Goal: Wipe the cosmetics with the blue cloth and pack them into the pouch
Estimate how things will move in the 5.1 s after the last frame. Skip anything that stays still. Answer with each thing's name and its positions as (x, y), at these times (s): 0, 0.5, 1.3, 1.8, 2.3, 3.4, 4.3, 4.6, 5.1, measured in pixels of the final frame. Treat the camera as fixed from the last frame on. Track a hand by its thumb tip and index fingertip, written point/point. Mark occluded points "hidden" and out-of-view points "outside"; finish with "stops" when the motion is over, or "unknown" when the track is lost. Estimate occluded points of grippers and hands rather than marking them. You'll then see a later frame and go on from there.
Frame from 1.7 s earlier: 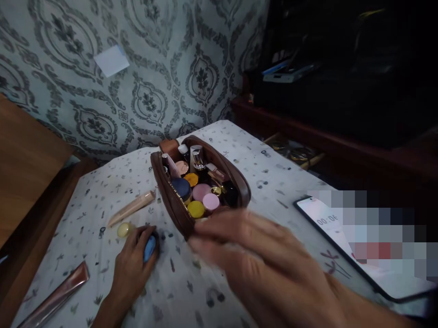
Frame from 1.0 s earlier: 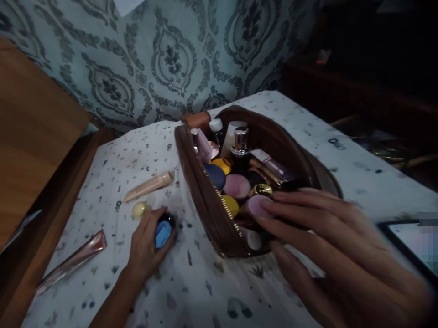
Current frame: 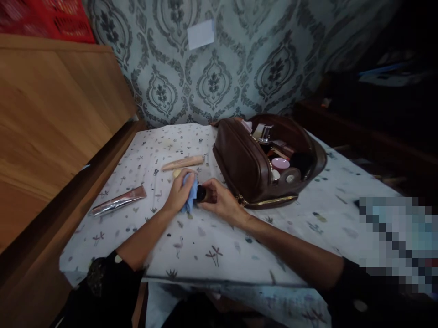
blue cloth: (190, 191) (195, 196) (199, 187) (197, 190) (195, 191) (195, 188) (195, 197) (191, 196) (252, 178)
small jar with black lid: (201, 193) (203, 189) (209, 186) (208, 186) (210, 183) (211, 188) (211, 194) (215, 190) (304, 143)
left hand: (197, 173)/(198, 180) (196, 174)/(199, 184) (204, 191)/(207, 177) (211, 194)/(203, 188) (209, 186)/(204, 187) (203, 177)/(199, 192) (204, 180)/(195, 195) (200, 175)/(195, 179) (258, 162)/(263, 147)
right hand: (198, 205)/(203, 191) (204, 191)/(204, 185) (207, 187)/(207, 184) (209, 189)/(209, 186) (207, 191)/(209, 180) (204, 196)/(211, 184) (207, 201)/(204, 188) (215, 200)/(206, 185) (297, 158)/(295, 130)

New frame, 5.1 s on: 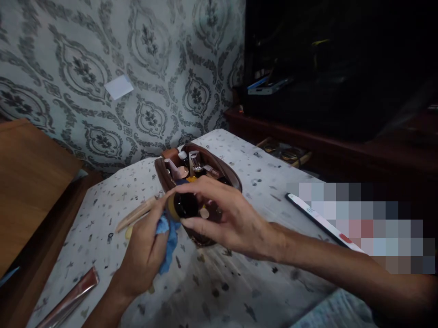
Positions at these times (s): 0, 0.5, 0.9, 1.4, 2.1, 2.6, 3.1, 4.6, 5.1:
blue cloth: (168, 242) (172, 229) (172, 228) (173, 229) (174, 230) (175, 226) (174, 226) (127, 238) (136, 258)
small jar with black lid: (183, 205) (194, 189) (193, 197) (192, 200) (192, 196) (197, 202) stops
small pale yellow jar: (129, 233) (129, 233) (129, 233) (129, 233) (129, 233) (129, 233) (129, 233) hidden (153, 242)
left hand: (169, 220)/(176, 196) (162, 233)/(178, 198) (164, 233)/(180, 197) (165, 236)/(179, 199) (164, 236)/(179, 199) (167, 231)/(184, 194) (166, 230)/(182, 195) (132, 237)/(132, 225) (147, 254)/(147, 237)
right hand: (183, 220)/(174, 192) (196, 197)/(189, 185) (197, 203)/(193, 197) (200, 202)/(195, 197) (196, 208)/(194, 196) (196, 192)/(191, 188) (197, 193)/(192, 191) (135, 250)/(142, 239) (146, 236)/(147, 242)

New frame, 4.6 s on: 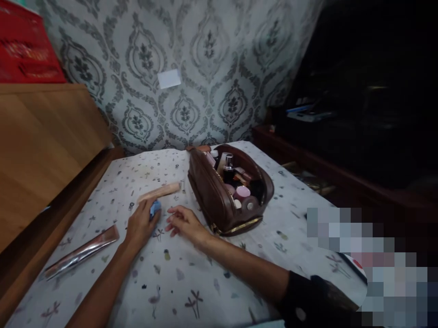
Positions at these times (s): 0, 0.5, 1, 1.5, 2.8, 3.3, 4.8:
blue cloth: (155, 209) (168, 225) (167, 222) (164, 224) (163, 229) stops
left hand: (159, 209)/(159, 199) (176, 225)/(178, 211) (172, 215)/(173, 209) (171, 215)/(174, 210) (171, 217)/(175, 208) (171, 216)/(175, 211) (174, 221)/(172, 214)
right hand: (168, 218)/(171, 213) (179, 210)/(173, 217) (179, 214)/(176, 209) (172, 223)/(176, 211) (176, 212)/(176, 216) (174, 218)/(176, 215) (173, 217)/(173, 215)

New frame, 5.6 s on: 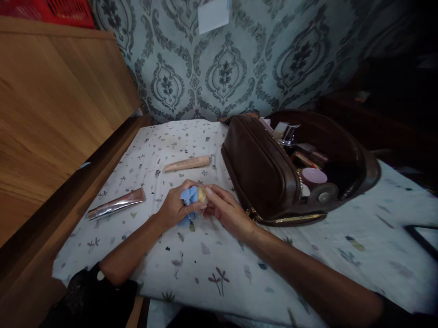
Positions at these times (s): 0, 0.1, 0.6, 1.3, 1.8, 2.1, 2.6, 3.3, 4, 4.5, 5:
left hand: (206, 203)/(199, 191) (206, 204)/(197, 194) (204, 205)/(205, 192) (201, 196)/(202, 181) (199, 192)/(199, 188) (198, 189)/(194, 199) (200, 191)/(201, 192) (185, 180)/(192, 178) (197, 187)/(199, 185) (199, 190)/(202, 184) (199, 193)/(200, 182)
right hand: (205, 189)/(200, 195) (202, 193)/(199, 195) (203, 182)/(200, 208) (205, 192)/(201, 188) (200, 197)/(204, 190) (198, 201)/(201, 189) (200, 197)/(201, 188) (211, 181)/(206, 196) (201, 195)/(206, 183) (199, 201)/(201, 184) (201, 195)/(203, 184)

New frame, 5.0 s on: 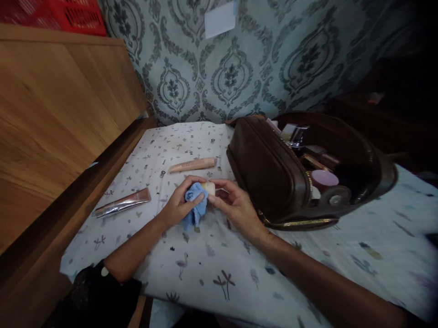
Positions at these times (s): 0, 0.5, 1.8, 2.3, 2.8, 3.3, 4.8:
blue cloth: (195, 204) (195, 205) (188, 209) (245, 232) (244, 238) (240, 243) (230, 254)
small pale yellow jar: (209, 189) (209, 190) (211, 196) (349, 155) (306, 167) stops
left hand: (205, 193)/(206, 182) (202, 190)/(206, 185) (199, 185)/(195, 185) (271, 209)/(246, 196) (263, 229)/(246, 225) (254, 239)/(244, 228) (241, 242)/(241, 232)
right hand: (207, 196)/(208, 185) (206, 197)/(208, 187) (206, 203)/(201, 183) (332, 174)/(335, 131) (311, 173)/(299, 169) (310, 173)/(289, 157) (324, 172)/(293, 147)

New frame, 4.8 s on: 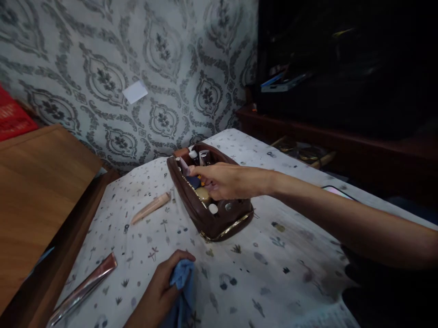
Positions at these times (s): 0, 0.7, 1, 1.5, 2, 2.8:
blue cloth: (182, 289) (154, 215) (154, 216) (154, 225) (80, 307) (130, 265)
beige cosmetic tube: (151, 208) (161, 202) (159, 220) (155, 227) (142, 227) (140, 228)
metallic rose-gold tube: (85, 289) (85, 289) (85, 289) (85, 289) (102, 270) (150, 261)
left hand: (187, 272)/(192, 260) (154, 203)/(159, 199) (151, 220)/(158, 209) (149, 224)/(154, 216) (100, 270)/(105, 260) (130, 236)/(133, 231)
right hand: (208, 193)/(190, 181) (162, 247)/(159, 240) (162, 226)/(166, 209) (161, 233)/(165, 219) (162, 234)/(163, 218) (127, 278)/(133, 259)

